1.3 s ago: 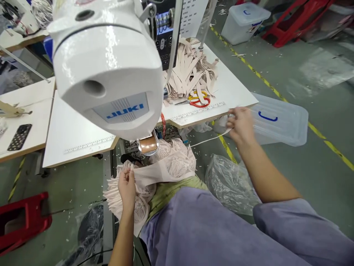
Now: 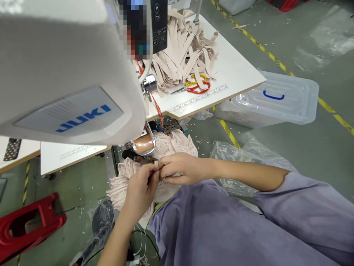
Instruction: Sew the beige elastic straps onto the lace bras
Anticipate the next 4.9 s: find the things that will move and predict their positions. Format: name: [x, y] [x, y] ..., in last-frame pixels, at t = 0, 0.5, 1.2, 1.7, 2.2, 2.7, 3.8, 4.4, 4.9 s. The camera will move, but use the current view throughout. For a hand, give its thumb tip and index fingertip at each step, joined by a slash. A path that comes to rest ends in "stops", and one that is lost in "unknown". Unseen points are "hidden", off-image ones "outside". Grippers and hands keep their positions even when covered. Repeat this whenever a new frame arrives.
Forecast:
beige lace bra: [170, 164] [173, 157] [166, 165] [166, 170] [167, 166] [165, 166] [155, 156] [165, 155] [174, 153]
beige elastic strap: [160, 171] [158, 172] [155, 183] [161, 160] [163, 159] [161, 159] [141, 144] hidden hidden
left hand: [189, 171]/[192, 171] [186, 171]/[190, 173] [182, 173]/[185, 175] [186, 169]/[187, 165] [186, 167]/[187, 165] [186, 162]/[187, 165] [165, 154]/[176, 147] [172, 153]/[176, 143] [171, 154]/[174, 141]
right hand: [200, 179]/[198, 181] [196, 175]/[196, 178] [192, 178]/[186, 180] [193, 154]/[191, 157] [194, 161]/[196, 168] [192, 161]/[189, 162] [186, 142]/[179, 142] [187, 135]/[176, 131] [184, 130]/[170, 128]

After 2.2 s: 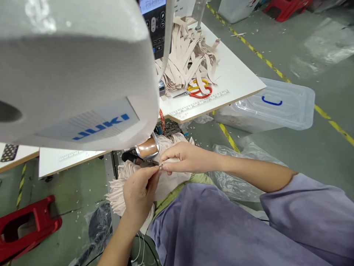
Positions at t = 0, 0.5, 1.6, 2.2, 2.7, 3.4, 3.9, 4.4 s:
beige lace bra: [170, 170] [169, 170] [159, 160] [169, 159] [178, 157] [170, 155] [163, 158] [132, 203]
beige elastic strap: [167, 163] [165, 162] [144, 147] hidden hidden hidden [139, 155] [119, 186]
left hand: [190, 171]/[191, 169] [190, 166]/[191, 169] [168, 158]/[180, 151] [176, 157]/[180, 147] [175, 157]/[178, 144] [177, 156]/[179, 144] [174, 157]/[171, 152] [155, 183]/[161, 182]
right hand: [199, 166]/[200, 172] [196, 165]/[194, 167] [190, 146]/[183, 145] [192, 139]/[181, 134] [188, 133]/[175, 131] [190, 134]/[180, 124] [196, 142]/[196, 142] [165, 197]/[159, 177]

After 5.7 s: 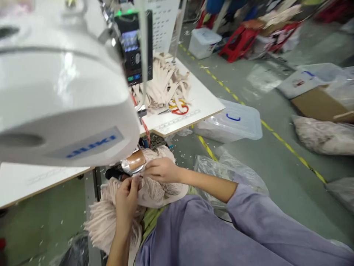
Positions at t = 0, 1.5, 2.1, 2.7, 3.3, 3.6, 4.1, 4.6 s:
beige lace bra: [158, 185] [157, 189] [154, 191] [152, 188] [160, 188] [161, 193] [159, 171] [156, 167]
red and yellow scissors: [176, 108] [164, 190] [162, 197] [163, 193] [172, 112] stops
beige elastic strap: [140, 175] [139, 185] [134, 188] [132, 186] [149, 181] [157, 178] [137, 162] [135, 158]
left hand: [172, 175]/[173, 186] [174, 178]/[180, 182] [170, 176]/[174, 184] [165, 178]/[170, 183] [163, 179]/[166, 177] [189, 181]/[190, 189] [172, 171]/[171, 162] [168, 167]/[169, 160]
right hand: [183, 169]/[178, 169] [202, 186]/[194, 174] [205, 192]/[196, 178] [203, 183]/[196, 175] [200, 129]/[198, 125] [197, 192]/[184, 177] [174, 144]/[177, 142] [169, 139]/[177, 137]

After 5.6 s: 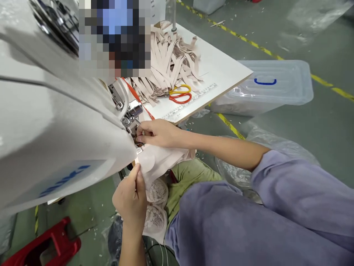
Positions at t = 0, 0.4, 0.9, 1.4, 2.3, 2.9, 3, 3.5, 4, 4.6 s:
beige lace bra: [160, 159] [163, 152] [166, 147] [177, 167] [189, 163] [172, 153] stops
beige lace bra: hidden hidden hidden hidden [159, 188] [185, 193] [181, 197] [170, 204] [181, 194] [165, 193]
beige elastic strap: [138, 159] [143, 151] [145, 146] [150, 151] hidden hidden hidden hidden hidden hidden
beige elastic strap: hidden hidden hidden hidden hidden [156, 80] [160, 80] [178, 146] [162, 171] [144, 170]
left hand: [173, 171]/[173, 163] [178, 168]/[178, 161] [181, 167]/[181, 159] [178, 178]/[181, 170] [177, 168]/[172, 163] [202, 171]/[205, 176] [197, 175]/[200, 177] [186, 182]/[190, 180] [196, 181]/[196, 177] [181, 173]/[184, 163]
right hand: [173, 138]/[175, 137] [179, 134]/[181, 134] [188, 128]/[192, 130] [205, 150]/[206, 151] [234, 163]/[234, 171] [198, 80]/[201, 79] [200, 81]/[203, 84] [213, 158]/[209, 159] [194, 172]/[191, 174] [172, 138]/[172, 138]

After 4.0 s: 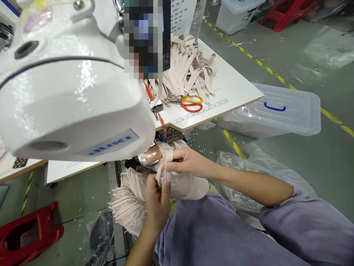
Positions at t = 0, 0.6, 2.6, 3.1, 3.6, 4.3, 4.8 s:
beige lace bra: [183, 185] [169, 180] hidden hidden [176, 151] [172, 163] [173, 161]
beige elastic strap: [168, 161] [152, 157] hidden hidden [146, 158] hidden hidden
left hand: [197, 176]/[197, 174] [186, 167]/[189, 159] unknown
right hand: [199, 166]/[195, 169] [182, 134]/[182, 133] unknown

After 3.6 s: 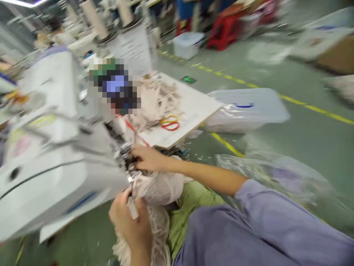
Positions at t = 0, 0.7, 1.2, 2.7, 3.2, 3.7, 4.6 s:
beige lace bra: [160, 188] [161, 202] [162, 199] [153, 195] [165, 233] [164, 215] [163, 220]
beige elastic strap: [132, 205] hidden hidden [138, 177] [114, 210] [91, 243] [152, 215]
left hand: [176, 195]/[167, 186] [182, 195]/[173, 182] [182, 195]/[173, 180] [172, 192]/[157, 188] unknown
right hand: [163, 166]/[163, 163] [166, 165]/[164, 164] [165, 165]/[164, 164] [192, 187]/[188, 176] [207, 213]/[209, 215] [214, 188]/[215, 190] [185, 204]/[188, 204]

